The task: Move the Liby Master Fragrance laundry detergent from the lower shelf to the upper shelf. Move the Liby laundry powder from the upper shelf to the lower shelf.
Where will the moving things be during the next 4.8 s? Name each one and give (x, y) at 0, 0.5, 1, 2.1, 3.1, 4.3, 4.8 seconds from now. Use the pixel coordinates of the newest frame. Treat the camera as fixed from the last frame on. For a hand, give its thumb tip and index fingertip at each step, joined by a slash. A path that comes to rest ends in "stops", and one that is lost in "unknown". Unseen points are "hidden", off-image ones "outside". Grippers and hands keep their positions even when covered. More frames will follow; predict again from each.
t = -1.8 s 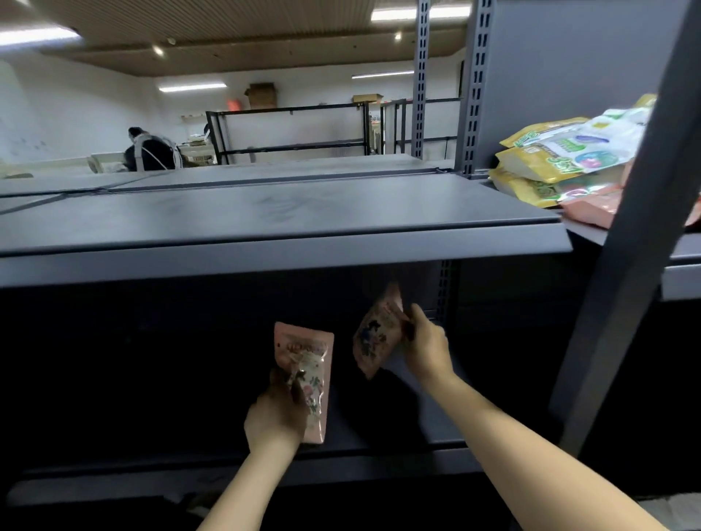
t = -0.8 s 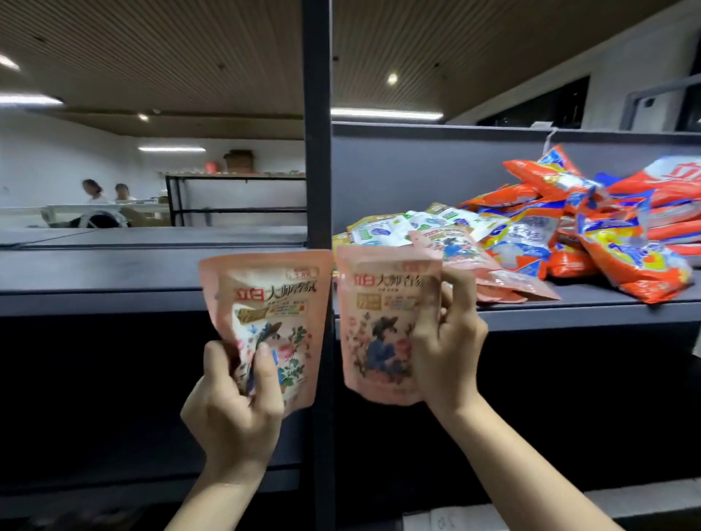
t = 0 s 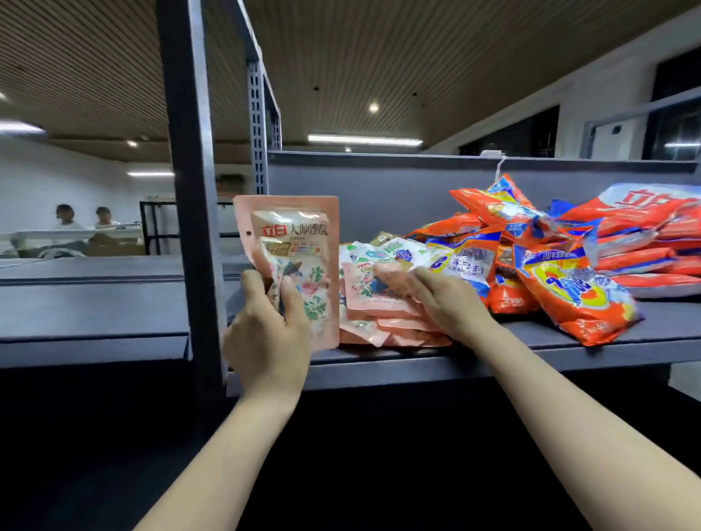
pink Liby detergent pouch: (294, 268) (353, 264) (349, 268) (346, 280) (346, 280) hidden hidden
pink Liby detergent pouch: (378, 287) (407, 271) (395, 277) (423, 292) (423, 292) hidden hidden
left hand: (279, 275)/(265, 287) (343, 258)/(314, 251) (357, 269)/(340, 268) (404, 347)/(382, 344) (597, 380)/(551, 355) outside outside
right hand: (410, 277)/(413, 281) (435, 278)/(434, 286) (420, 287)/(404, 277) (493, 353)/(487, 321) outside/(677, 351) outside outside

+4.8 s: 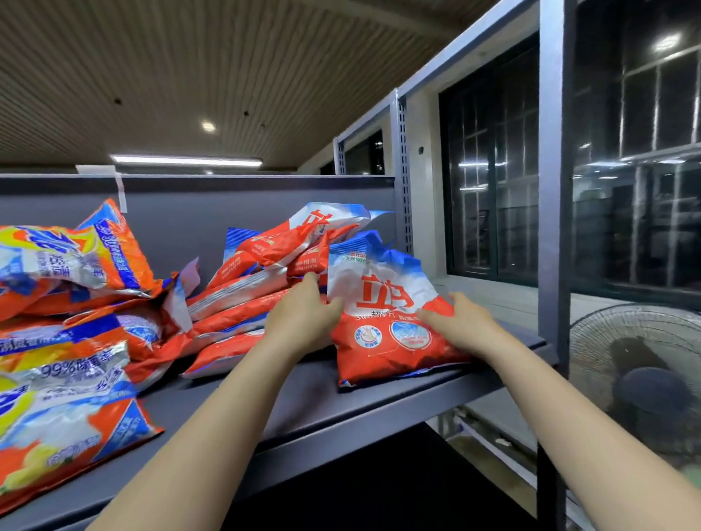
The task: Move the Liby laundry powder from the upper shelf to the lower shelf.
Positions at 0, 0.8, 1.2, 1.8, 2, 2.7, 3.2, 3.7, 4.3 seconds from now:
red and blue Liby powder bag: (389, 312) (425, 286) (430, 286) (436, 285) (438, 284) (519, 297) (548, 484) (448, 462) (394, 415)
red and blue Liby powder bag: (296, 235) (314, 226) (352, 209) (301, 312) (300, 315) (324, 371) outside (331, 502) (306, 434)
left hand: (340, 294)/(324, 286) (298, 236)/(289, 245) (371, 210)/(339, 221) (291, 279)/(220, 289) (270, 319)/(241, 331) (221, 389)/(219, 405) outside (285, 510)/(290, 503) (279, 438)/(285, 441)
right hand: (415, 313)/(438, 308) (465, 285)/(471, 296) (469, 286)/(469, 302) (475, 284)/(471, 298) (477, 283)/(471, 297) (585, 317)/(564, 335) (638, 473)/(616, 498) (477, 433)/(471, 431) (417, 400)/(410, 406)

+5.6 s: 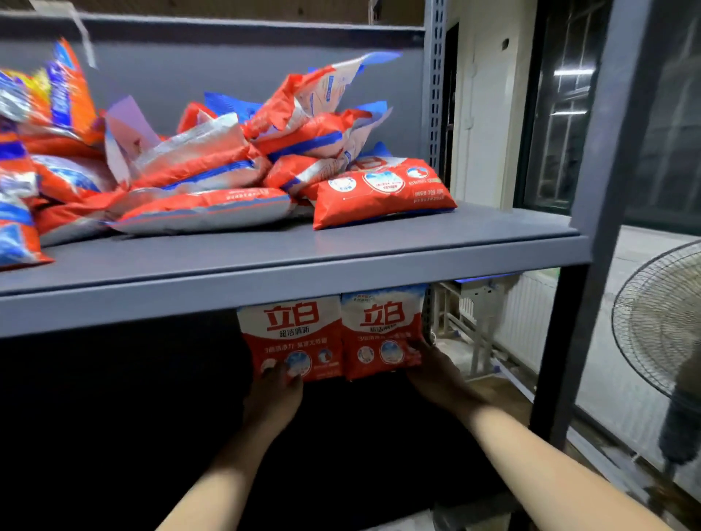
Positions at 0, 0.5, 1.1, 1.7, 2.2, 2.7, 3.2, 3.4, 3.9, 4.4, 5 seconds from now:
red and blue Liby powder bag: (381, 189) (381, 189) (365, 192) (370, 194) (464, 128) (484, 145) (496, 121) (525, 85) (526, 371) (431, 375) (398, 336)
red and blue Liby powder bag: (312, 96) (312, 96) (304, 102) (309, 104) (341, 65) (350, 192) (335, 183) (305, 169) (285, 406) (254, 390) (291, 347)
left hand: (300, 369)/(297, 367) (312, 312)/(294, 347) (282, 123)/(271, 115) (289, 106)/(276, 104) (317, 123)/(301, 133) (291, 165)/(259, 167) (239, 142)/(252, 150) (140, 129)/(167, 153) (112, 424)/(154, 446) (170, 419)/(176, 420) (239, 354)/(247, 358)
right hand: (394, 354)/(392, 330) (389, 322)/(406, 345) (396, 164)/(428, 162) (390, 167)/(412, 166) (489, 124)/(498, 121) (474, 159)/(468, 145) (495, 106)/(486, 122) (574, 67)/(563, 109) (646, 331)/(632, 393) (482, 365)/(473, 370) (434, 327)/(426, 329)

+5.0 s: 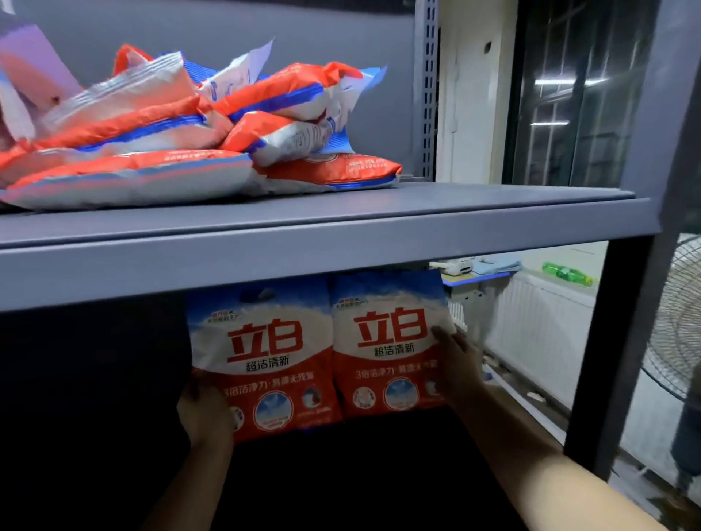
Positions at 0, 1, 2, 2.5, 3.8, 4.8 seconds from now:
red and blue Liby powder bag: (392, 342) (390, 341) (421, 317) stops
red and blue Liby powder bag: (266, 359) (269, 361) (209, 342) stops
red and blue Liby powder bag: (287, 93) (287, 93) (287, 93) (287, 93) outside (472, 79)
red and blue Liby powder bag: (203, 74) (203, 74) (203, 74) (203, 74) outside (247, 149)
left hand: (200, 369)/(211, 373) (335, 455)/(337, 428) (289, 399)/(283, 400) (121, 66)/(120, 68) outside (165, 106)/(171, 139)
right hand: (434, 331)/(425, 333) (402, 409)/(407, 369) (375, 397)/(388, 394) (323, 57)/(334, 97) (435, 64)/(429, 31) (483, 51)/(473, 96)

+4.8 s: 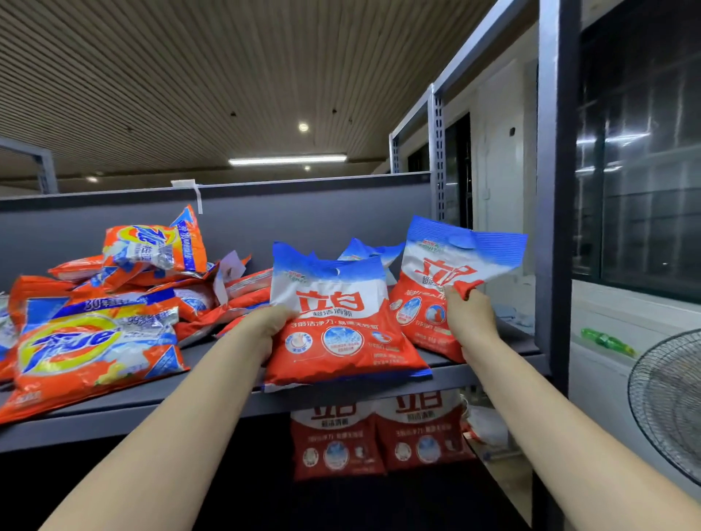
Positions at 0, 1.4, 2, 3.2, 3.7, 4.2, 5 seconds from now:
red and blue Liby powder bag: (447, 285) (461, 486) (427, 429) (420, 425) (424, 435) stops
red and blue Liby powder bag: (334, 320) (302, 514) (330, 447) (340, 440) (336, 456) stops
red and blue Liby powder bag: (367, 261) (367, 261) (367, 261) (367, 261) (367, 261) (367, 261) (355, 280)
red and blue Liby powder bag: (250, 285) (250, 285) (250, 285) (250, 285) (250, 285) (250, 285) (285, 275)
left hand: (305, 316)/(302, 321) (239, 500)/(244, 526) (278, 436)/(280, 445) (374, 493)/(362, 450) (342, 472)/(338, 465) (268, 383)/(259, 407) (282, 276)/(270, 259)
right hand: (448, 281)/(450, 290) (502, 480)/(494, 488) (462, 424)/(454, 423) (417, 474)/(441, 434) (409, 492)/(420, 482) (365, 395)/(381, 417) (356, 281)/(364, 284)

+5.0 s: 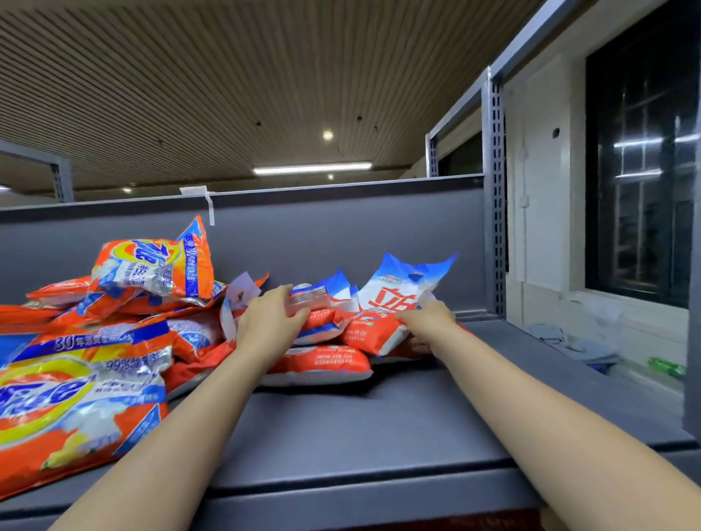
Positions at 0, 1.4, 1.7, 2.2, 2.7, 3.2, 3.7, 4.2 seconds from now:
red and blue Liby powder bag: (392, 307) (516, 317) (520, 316) outside outside outside outside (493, 520)
red and blue Liby powder bag: (307, 301) (351, 337) (355, 343) (314, 505) outside outside outside outside
left hand: (303, 304)/(289, 282) (314, 341)/(311, 347) (302, 327)/(306, 324) (204, 495)/(221, 450) outside outside outside outside
right hand: (397, 312)/(407, 314) (542, 316)/(546, 330) (576, 311)/(563, 330) outside outside outside (508, 530)/(561, 508) outside

